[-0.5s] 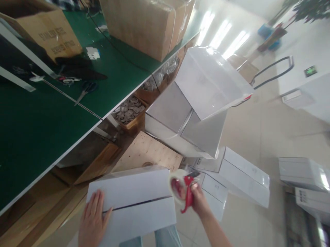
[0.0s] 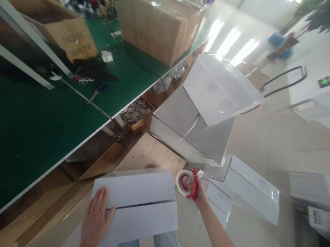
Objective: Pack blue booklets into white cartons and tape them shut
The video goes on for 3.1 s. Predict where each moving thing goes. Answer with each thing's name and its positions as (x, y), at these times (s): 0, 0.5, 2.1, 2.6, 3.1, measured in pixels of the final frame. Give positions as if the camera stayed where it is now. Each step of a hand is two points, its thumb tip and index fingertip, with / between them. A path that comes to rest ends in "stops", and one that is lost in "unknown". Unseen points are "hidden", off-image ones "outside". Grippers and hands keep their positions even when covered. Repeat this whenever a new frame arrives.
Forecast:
red tape dispenser: (189, 183) (140, 221) (96, 243) (95, 242) (98, 238)
white carton with blue booklets: (135, 205) (129, 214) (95, 223) stops
left hand: (115, 208)/(106, 191) (105, 215)/(107, 197) (79, 237)/(88, 225) (77, 229)/(78, 235) (53, 218)/(59, 224)
right hand: (194, 175)/(188, 182) (136, 232)/(141, 221) outside/(96, 245) outside/(95, 246) (88, 246)/(101, 244)

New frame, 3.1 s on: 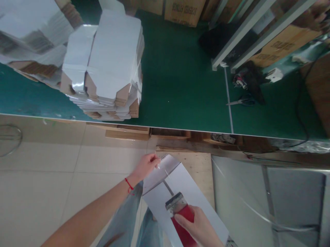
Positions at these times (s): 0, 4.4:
white carton with blue booklets: (183, 200) outside
left hand: (159, 159)/(156, 164) outside/(216, 235)

